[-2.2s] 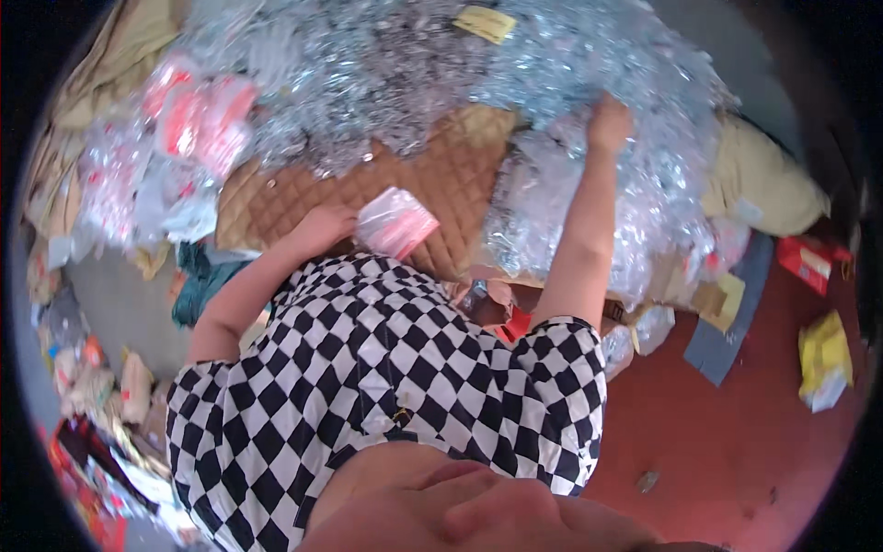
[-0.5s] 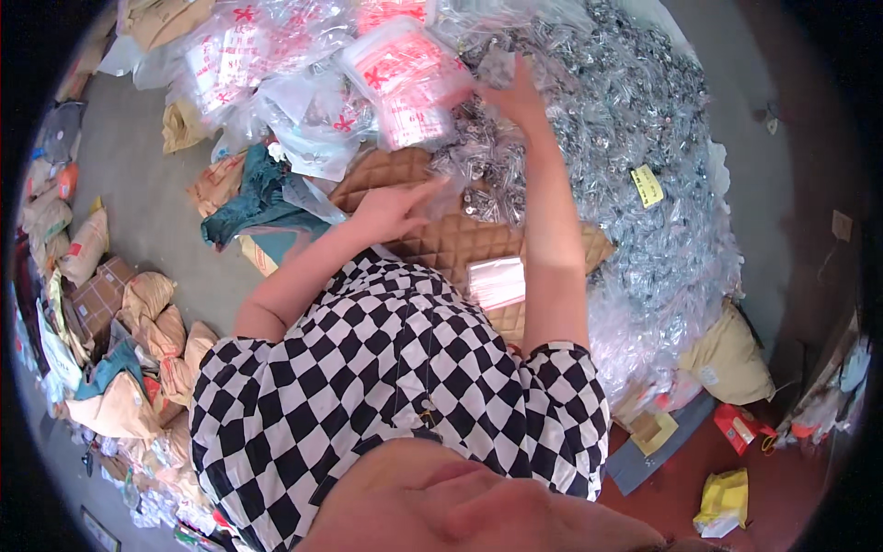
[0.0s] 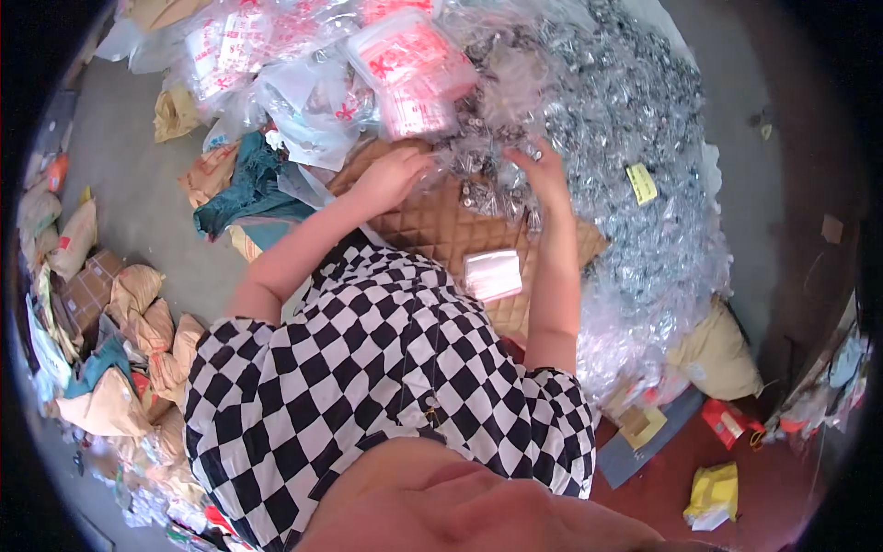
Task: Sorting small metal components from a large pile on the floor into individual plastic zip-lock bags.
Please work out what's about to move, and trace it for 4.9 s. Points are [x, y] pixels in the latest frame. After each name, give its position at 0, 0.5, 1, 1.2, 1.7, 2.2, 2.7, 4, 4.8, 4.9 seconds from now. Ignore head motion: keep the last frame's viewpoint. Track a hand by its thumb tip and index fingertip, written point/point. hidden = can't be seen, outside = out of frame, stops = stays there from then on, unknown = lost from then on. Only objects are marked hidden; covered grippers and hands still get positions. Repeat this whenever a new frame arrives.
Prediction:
small clear zip-lock bag: [430, 177] [485, 218] [492, 222] [505, 221] [611, 291] hidden hidden hidden hidden hidden
small clear zip-lock bag: hidden hidden hidden hidden hidden hidden [423, 234] [398, 195] [423, 223] [424, 222]
clear packets of metal parts: [510, 149] [486, 220] [492, 222] [505, 221] [611, 291] hidden hidden hidden hidden hidden
clear packets of metal parts: hidden hidden hidden hidden hidden [618, 254] [442, 163] [516, 75] [524, 75] [527, 76]
left hand: [422, 177]/[432, 169] [461, 229]/[473, 234] [466, 232]/[477, 237] [480, 204]/[491, 210] [387, 219]/[405, 215] [415, 222]/[418, 218] [415, 226]/[430, 226] [404, 199]/[418, 188] [400, 219]/[423, 209] [403, 218]/[428, 209]
right hand: [509, 147]/[520, 128] [497, 231]/[491, 206] [501, 250]/[507, 237] [505, 239]/[508, 228] [613, 298]/[622, 301] [607, 248]/[622, 253] [442, 175]/[451, 154] [497, 88]/[532, 77] [507, 95]/[532, 76] [506, 100]/[528, 78]

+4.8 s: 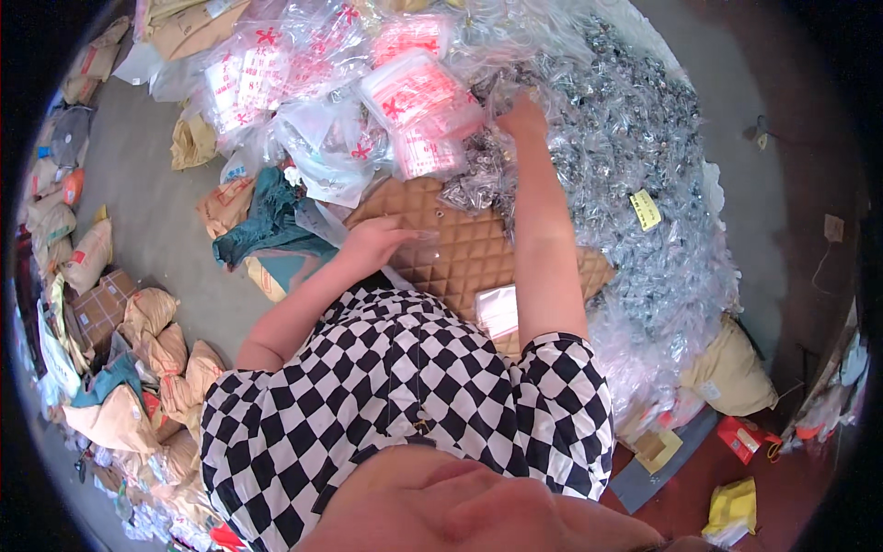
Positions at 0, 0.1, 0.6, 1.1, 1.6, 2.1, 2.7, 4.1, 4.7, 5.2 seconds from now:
small clear zip-lock bag: [418, 248] [418, 248] [443, 201] [481, 236] [485, 240] [518, 239] [624, 308] hidden hidden hidden
small clear zip-lock bag: hidden hidden hidden hidden hidden hidden hidden [417, 236] [440, 198] [416, 191]
clear packets of metal parts: [513, 97] [516, 98] [474, 200] [482, 236] [485, 240] [518, 239] [624, 308] hidden hidden hidden
clear packets of metal parts: hidden hidden hidden hidden hidden hidden hidden [516, 210] [491, 81] [520, 132]
left hand: [396, 245]/[418, 235] [399, 244]/[422, 234] [430, 221]/[441, 219] [459, 254]/[470, 259] [466, 259]/[477, 264] [491, 211]/[513, 207] [388, 240]/[399, 232] [429, 228]/[416, 216] [420, 234]/[437, 197] [404, 187]/[413, 177]
right hand: [497, 118]/[521, 97] [496, 122]/[517, 99] [487, 211]/[486, 186] [480, 248]/[497, 217] [492, 255]/[489, 240] [527, 257]/[531, 250] [613, 302]/[629, 305] [501, 215]/[521, 216] [490, 100]/[512, 87] [511, 134]/[519, 124]

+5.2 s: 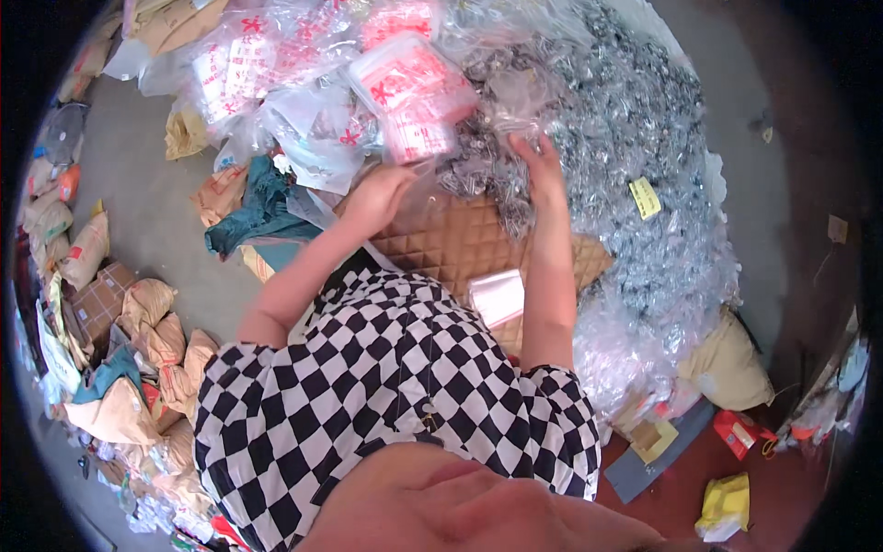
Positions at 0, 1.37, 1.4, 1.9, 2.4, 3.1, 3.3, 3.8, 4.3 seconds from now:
small clear zip-lock bag: [418, 190] [484, 235] [486, 234] [624, 316] hidden hidden hidden hidden hidden
small clear zip-lock bag: hidden hidden hidden hidden hidden [443, 223] [421, 242] [424, 191] [412, 195]
clear packets of metal parts: [521, 132] [484, 235] [486, 234] [624, 316] hidden hidden hidden hidden hidden
clear packets of metal parts: hidden hidden hidden hidden [594, 236] [530, 196] [519, 228] [496, 77] [518, 150]
left hand: [406, 186]/[415, 176] [469, 249]/[478, 252] [469, 243]/[478, 246] [422, 256]/[447, 248] [420, 258]/[421, 249] [442, 227]/[430, 222] [425, 231]/[411, 221] [407, 202]/[423, 191] [412, 188]/[428, 178]
right hand: [513, 134]/[520, 125] [485, 256]/[480, 247] [487, 260]/[483, 252] [614, 314]/[618, 313] [590, 236]/[595, 239] [517, 198]/[535, 190] [517, 222]/[525, 212] [477, 100]/[503, 81] [511, 147]/[507, 136]

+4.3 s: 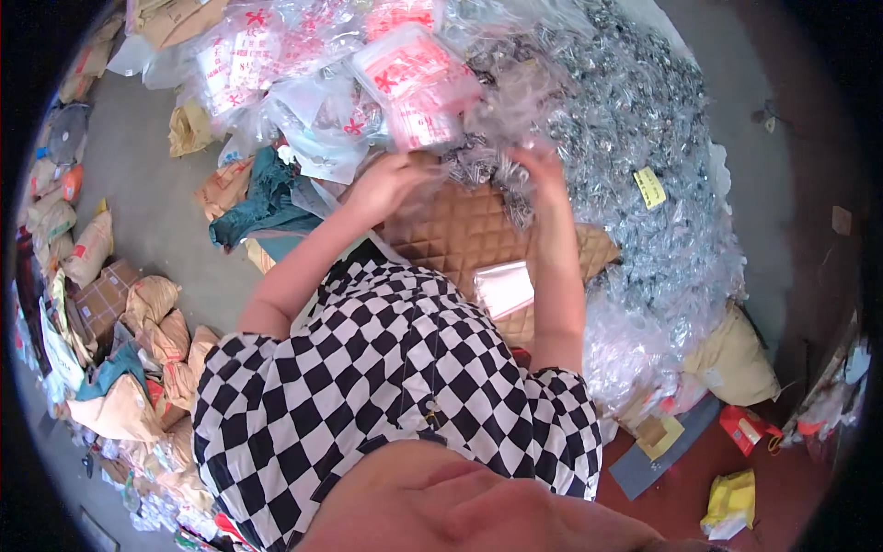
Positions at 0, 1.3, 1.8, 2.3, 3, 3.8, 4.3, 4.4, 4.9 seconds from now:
small clear zip-lock bag: [419, 193] [497, 228] [611, 278] hidden hidden hidden hidden hidden hidden
small clear zip-lock bag: hidden hidden hidden hidden [446, 254] [407, 220] [419, 180] [421, 163] [450, 168]
clear packets of metal parts: [524, 149] [497, 228] [611, 278] hidden hidden hidden hidden hidden hidden
clear packets of metal parts: hidden hidden hidden [625, 257] [580, 235] [534, 223] [518, 80] [512, 82] [493, 165]
left hand: [420, 186]/[435, 176] [473, 238]/[482, 239] [457, 258]/[479, 247] [422, 260]/[443, 255] [426, 242]/[435, 239] [410, 201]/[400, 193] [403, 189]/[411, 178] [390, 197]/[402, 172] [427, 185]/[453, 178]
right hand: [517, 146]/[514, 135] [513, 251]/[524, 226] [629, 283]/[630, 277] [619, 265]/[640, 259] [578, 226]/[587, 221] [540, 211]/[542, 198] [499, 97]/[519, 85] [496, 97]/[516, 85] [507, 189]/[514, 164]

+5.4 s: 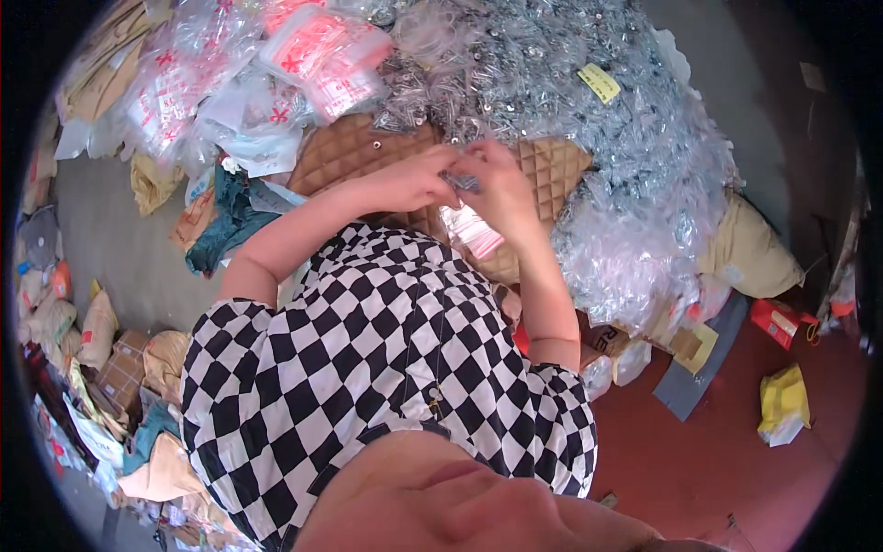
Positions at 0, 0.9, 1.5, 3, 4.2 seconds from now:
small clear zip-lock bag: [461, 181] [485, 174] [482, 160] hidden hidden
small clear zip-lock bag: hidden hidden hidden [428, 213] [395, 208]
clear packets of metal parts: [465, 179] [474, 173] [482, 160] hidden hidden
clear packets of metal parts: hidden hidden hidden [575, 154] [441, 45]
left hand: [443, 204]/[454, 204] [454, 197]/[467, 195] [455, 157]/[469, 150] [415, 226]/[400, 219] [406, 180]/[394, 174]
right hand: [461, 187]/[459, 164] [511, 154]/[523, 144] [496, 194]/[494, 183] [566, 153]/[569, 133] [430, 63]/[447, 40]

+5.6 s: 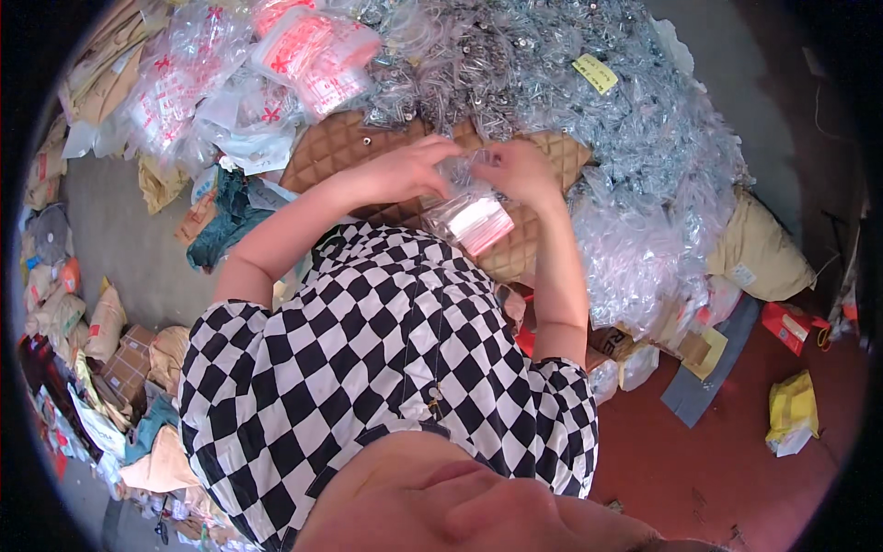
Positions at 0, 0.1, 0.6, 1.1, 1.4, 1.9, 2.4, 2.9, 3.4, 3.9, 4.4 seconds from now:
small clear zip-lock bag: [457, 174] [457, 175] [472, 169] [482, 177] [577, 191] hidden hidden hidden hidden hidden hidden
small clear zip-lock bag: hidden hidden hidden hidden [419, 188] [390, 172] [408, 170] [425, 192] [398, 189] [381, 182] [376, 122]
clear packets of metal parts: [476, 164] [460, 174] [477, 174] [482, 177] [577, 191] hidden hidden hidden hidden hidden hidden
clear packets of metal parts: hidden hidden hidden hidden hidden hidden [666, 210] [456, 139] [493, 173] [480, 41] [503, 58]
left hand: [437, 195]/[446, 193] [442, 201]/[451, 199] [449, 194]/[460, 189] [455, 186]/[465, 189] [406, 191]/[433, 156] [368, 166]/[376, 140] [387, 187]/[398, 175] [396, 194]/[409, 188] [411, 162]/[406, 164] [391, 158]/[375, 148] [359, 156]/[369, 114]
right hand: [479, 173]/[483, 165] [464, 177]/[468, 162] [487, 185]/[481, 152] [489, 210]/[489, 187] [609, 190]/[607, 184] [651, 207]/[671, 200] [661, 207]/[666, 208] [442, 150]/[469, 128] [499, 170]/[497, 156] [474, 62]/[490, 29] [488, 70]/[499, 51]

